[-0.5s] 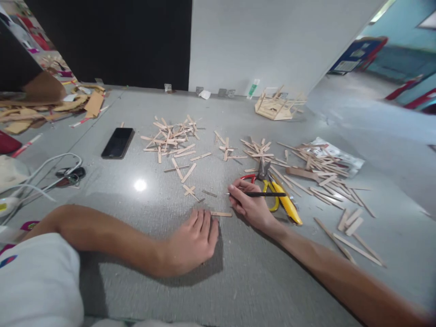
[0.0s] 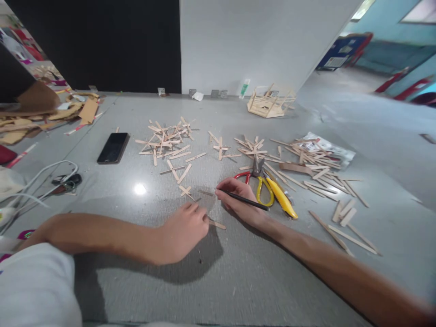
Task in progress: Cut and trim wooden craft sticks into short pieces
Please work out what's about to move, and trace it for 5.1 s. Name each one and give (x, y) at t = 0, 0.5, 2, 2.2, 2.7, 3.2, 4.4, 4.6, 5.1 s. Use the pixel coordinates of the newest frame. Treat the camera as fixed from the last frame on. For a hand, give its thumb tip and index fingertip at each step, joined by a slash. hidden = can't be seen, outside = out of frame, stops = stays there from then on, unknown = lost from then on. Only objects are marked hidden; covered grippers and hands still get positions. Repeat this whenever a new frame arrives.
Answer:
black pen: (242, 199) (242, 198) (192, 167) stops
yellow utility knife: (281, 197) (281, 197) (266, 201) (235, 187) (237, 189) (256, 202) stops
short wooden craft stick: (215, 223) (214, 210) (218, 204) (219, 198) (219, 201) (217, 200) (221, 203) stops
left hand: (198, 222)/(199, 226) (195, 217)/(202, 220) (207, 232)/(223, 219) (220, 230)/(227, 209) (222, 233)/(225, 209) (223, 240)/(225, 208) (217, 232)/(228, 207) stops
right hand: (212, 191)/(219, 191) (218, 189)/(221, 186) (284, 190)/(277, 190) (271, 188)/(260, 185) (245, 183)/(238, 181) (220, 195)/(226, 198) (221, 192)/(230, 205) stops

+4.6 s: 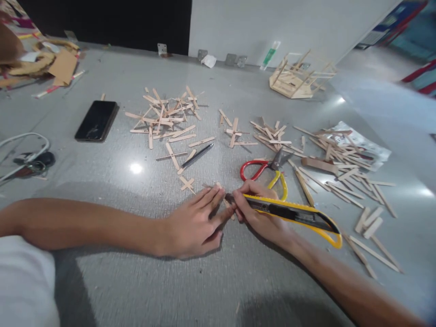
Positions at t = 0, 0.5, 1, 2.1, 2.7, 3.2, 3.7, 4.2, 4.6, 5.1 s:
yellow utility knife: (290, 213) (289, 212) (285, 218) (292, 228) (285, 223) (281, 223) (281, 233) (285, 228) (282, 225) (282, 230)
left hand: (220, 234)/(233, 208) (220, 234)/(233, 207) (217, 229)/(224, 195) (220, 233)/(220, 192) stops
right hand: (231, 190)/(238, 204) (230, 192)/(238, 205) (229, 192)/(238, 210) (233, 193)/(242, 214) (230, 192)/(237, 210) (230, 192)/(242, 212) (231, 196)/(245, 214) (231, 194)/(240, 213) (230, 192)/(238, 211) (231, 195)/(242, 215)

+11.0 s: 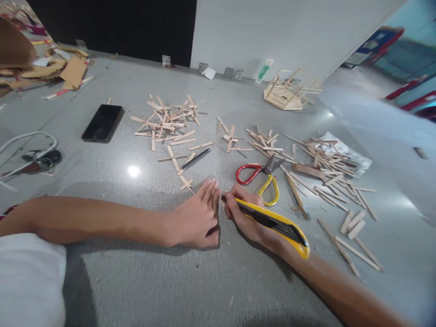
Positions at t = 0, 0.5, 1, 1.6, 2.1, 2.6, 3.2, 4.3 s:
yellow utility knife: (270, 221) (265, 226) (274, 224) (272, 220) (268, 230) (282, 214) (298, 209) (287, 208)
short wooden craft stick: (223, 202) (223, 202) (224, 204) (224, 201) (224, 203) (224, 204) (227, 200) (213, 201)
left hand: (217, 231)/(217, 194) (217, 230)/(218, 194) (217, 231)/(217, 194) (218, 232)/(217, 195) (218, 230)/(218, 193) (214, 208)/(217, 191) (201, 194)/(211, 197) (231, 184)/(220, 187)
right hand: (225, 192)/(232, 210) (222, 199)/(232, 209) (226, 192)/(234, 209) (224, 192)/(232, 209) (223, 198)/(234, 210) (230, 191)/(236, 208) (249, 179)/(248, 192) (240, 183)/(239, 191)

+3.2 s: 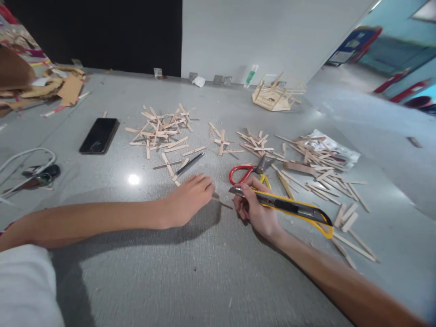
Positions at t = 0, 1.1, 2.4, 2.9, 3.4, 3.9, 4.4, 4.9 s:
yellow utility knife: (286, 206) (277, 206) (279, 210) (278, 214) (273, 220) (275, 220) (271, 220) (270, 221)
short wooden craft stick: (222, 203) (207, 204) (211, 204) (216, 210) (211, 209) (215, 203) (219, 210) (217, 204)
left hand: (197, 198)/(207, 201) (223, 187)/(214, 190) (204, 193)/(206, 199) (224, 229)/(215, 195) (213, 222)/(223, 197) (220, 221)/(221, 196) (211, 200)/(214, 203) (199, 211)/(210, 196)
right hand: (239, 181)/(241, 194) (231, 185)/(232, 193) (233, 187)/(233, 196) (228, 193)/(232, 206) (222, 201)/(229, 215) (225, 196)/(232, 211) (222, 199)/(227, 211) (221, 199)/(227, 213)

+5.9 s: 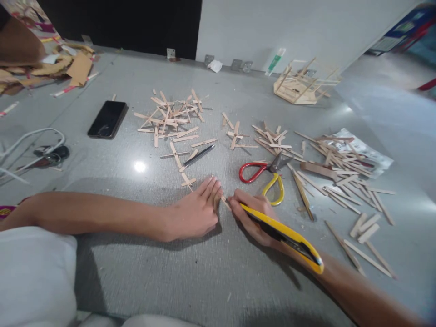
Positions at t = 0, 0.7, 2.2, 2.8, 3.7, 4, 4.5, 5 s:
yellow utility knife: (279, 233) (299, 216) (292, 214) (281, 228) (278, 225) (278, 226) (272, 240) (278, 238)
short wooden craft stick: (225, 201) (230, 189) (216, 205) (222, 204) stops
left hand: (214, 216)/(221, 193) (213, 200)/(222, 181) (214, 196)/(214, 200) (213, 215)/(229, 204) (217, 217)/(229, 206) (217, 219)/(229, 204) (217, 219)/(233, 201) (220, 222)/(231, 203)
right hand: (227, 200)/(239, 214) (247, 185)/(243, 197) (244, 182)/(242, 196) (226, 201)/(232, 216) (224, 201)/(231, 216) (223, 202)/(229, 217) (223, 206)/(224, 214) (224, 205)/(229, 217)

